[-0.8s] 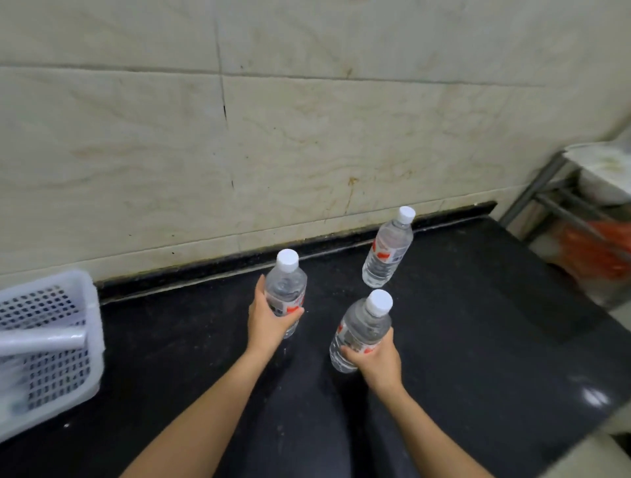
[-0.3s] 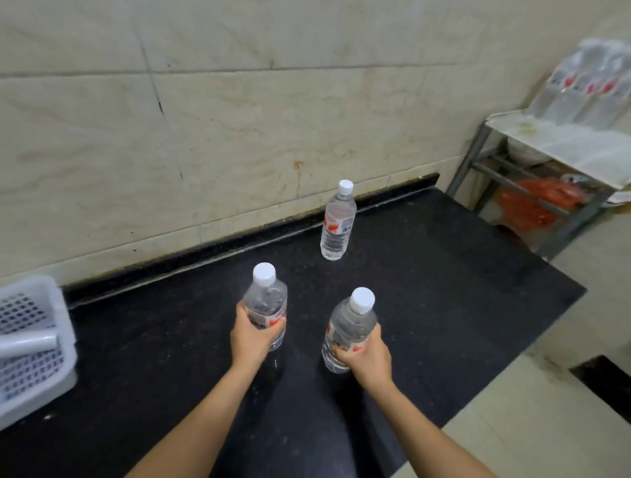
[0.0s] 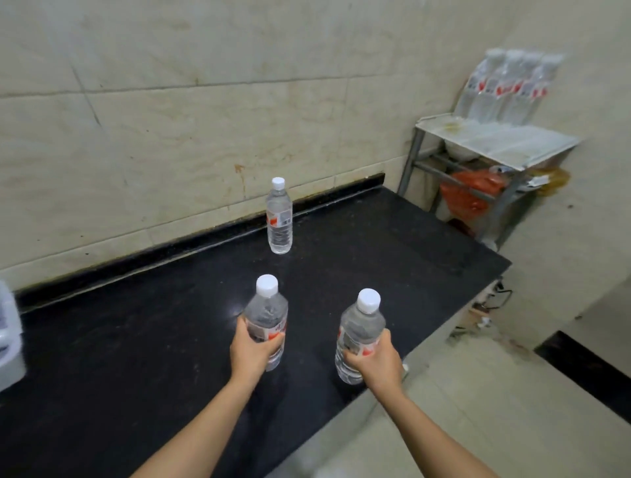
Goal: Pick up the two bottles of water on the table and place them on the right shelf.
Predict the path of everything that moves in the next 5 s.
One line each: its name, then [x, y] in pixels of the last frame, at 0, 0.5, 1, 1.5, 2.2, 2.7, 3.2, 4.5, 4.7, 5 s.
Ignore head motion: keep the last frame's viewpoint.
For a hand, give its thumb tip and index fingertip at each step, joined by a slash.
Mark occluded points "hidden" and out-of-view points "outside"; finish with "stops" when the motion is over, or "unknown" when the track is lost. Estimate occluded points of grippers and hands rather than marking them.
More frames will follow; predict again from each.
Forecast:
clear water bottle with red label: [266, 323] [484, 338] [583, 299] [630, 270] outside [576, 84] [522, 96] [533, 91] [533, 91] hidden
clear water bottle with red label: [359, 337] [623, 400] outside outside outside [621, 98] [534, 93] [546, 90] [546, 90] hidden
left hand: [286, 339]/[262, 316] [499, 362]/[478, 324] [600, 316]/[583, 287] outside outside/[630, 172] [581, 94]/[556, 83] [521, 103]/[507, 92] [493, 126]/[479, 116] [517, 165]/[505, 158] [603, 259]/[598, 266]
right hand: [341, 351]/[367, 338] [575, 404]/[613, 406] outside outside outside [591, 112]/[601, 108] [516, 99]/[524, 98] [526, 115]/[513, 109] [533, 147]/[514, 138] [569, 219]/[547, 214]

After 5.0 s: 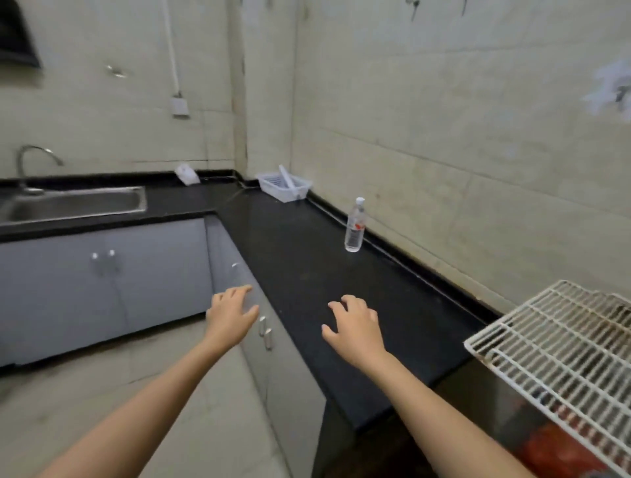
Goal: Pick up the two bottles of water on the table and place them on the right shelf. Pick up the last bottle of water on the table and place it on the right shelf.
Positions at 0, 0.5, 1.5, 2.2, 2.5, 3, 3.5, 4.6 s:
clear water bottle with red label: [355, 226] [355, 226] [355, 226] [355, 226] [355, 226] [355, 226] [359, 226] [271, 249]
left hand: [256, 301]/[248, 282] [94, 326]/[87, 312] [168, 228]/[167, 224] [269, 224]/[277, 222] [293, 227]/[301, 226] [300, 235]/[306, 231] [299, 233]/[299, 240] [249, 262]/[273, 264]
right hand: [324, 321]/[331, 301] [201, 322]/[215, 311] [215, 232]/[224, 229] [285, 241]/[299, 244] [306, 241]/[320, 244] [331, 228]/[345, 231] [354, 220]/[365, 229] [259, 234]/[284, 242]

